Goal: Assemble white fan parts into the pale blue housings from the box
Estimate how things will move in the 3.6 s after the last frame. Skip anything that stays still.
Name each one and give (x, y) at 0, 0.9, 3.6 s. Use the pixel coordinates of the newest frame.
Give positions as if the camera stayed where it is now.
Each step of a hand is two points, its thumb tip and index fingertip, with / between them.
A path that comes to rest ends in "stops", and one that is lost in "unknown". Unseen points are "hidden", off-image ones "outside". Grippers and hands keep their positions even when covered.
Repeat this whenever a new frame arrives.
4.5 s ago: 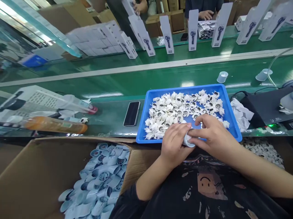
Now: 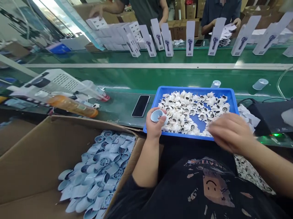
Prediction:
pale blue housing: (158, 117) (176, 121) (226, 88)
left hand: (166, 116)/(158, 109) (183, 128)/(176, 113) unknown

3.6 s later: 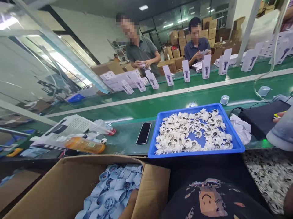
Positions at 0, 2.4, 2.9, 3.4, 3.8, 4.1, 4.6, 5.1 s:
pale blue housing: hidden (185, 170) (243, 168) (225, 153) (182, 140) (183, 139) (186, 139) (188, 146)
translucent dispenser tube: hidden (274, 119) (280, 115) (274, 111) (263, 92) stops

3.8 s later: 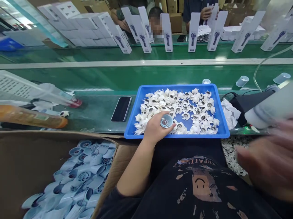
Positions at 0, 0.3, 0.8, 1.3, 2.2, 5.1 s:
pale blue housing: (166, 122) (169, 120) (172, 120) (174, 129) (180, 135) (201, 77)
translucent dispenser tube: (272, 108) (272, 108) (272, 108) (272, 108) (272, 108) (278, 102)
white fan impeller: hidden hidden hidden (196, 125) (181, 135) hidden
left hand: (173, 123)/(167, 113) (176, 124)/(172, 114) (178, 124)/(174, 113) (176, 136)/(173, 117) (190, 142)/(184, 122) (135, 142)/(123, 136)

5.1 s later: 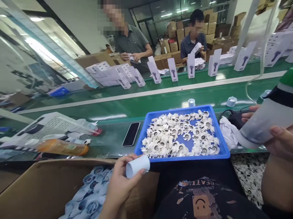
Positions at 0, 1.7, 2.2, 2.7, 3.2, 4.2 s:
pale blue housing: (138, 166) (166, 141) (168, 142) (163, 137) (186, 158) (174, 126)
translucent dispenser tube: (268, 119) (260, 103) stops
white fan impeller: hidden hidden hidden hidden (196, 152) (173, 126)
left hand: (140, 168)/(130, 161) (175, 143)/(170, 132) (177, 145)/(173, 135) (171, 140)/(163, 131) (192, 164)/(190, 147) (181, 133)/(174, 119)
right hand: (267, 124)/(261, 105) (207, 137)/(200, 131) (213, 145)/(212, 145) (204, 143)/(205, 143) (196, 153)/(191, 150) (221, 168)/(215, 169)

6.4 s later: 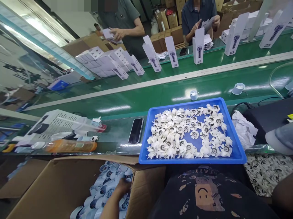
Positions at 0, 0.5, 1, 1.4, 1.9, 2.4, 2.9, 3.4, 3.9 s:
pale blue housing: hidden (111, 161) (195, 148) (212, 162) (214, 154) (167, 133) (186, 133) (196, 147) (200, 154)
translucent dispenser tube: hidden hidden outside outside (289, 126) (267, 137) stops

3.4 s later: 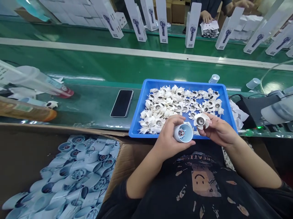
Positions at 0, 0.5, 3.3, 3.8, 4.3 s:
pale blue housing: (184, 133) (186, 139) (194, 86) stops
left hand: (195, 144)/(184, 122) (197, 139)/(198, 126) unknown
right hand: (204, 120)/(199, 122) (190, 136)/(187, 134) unknown

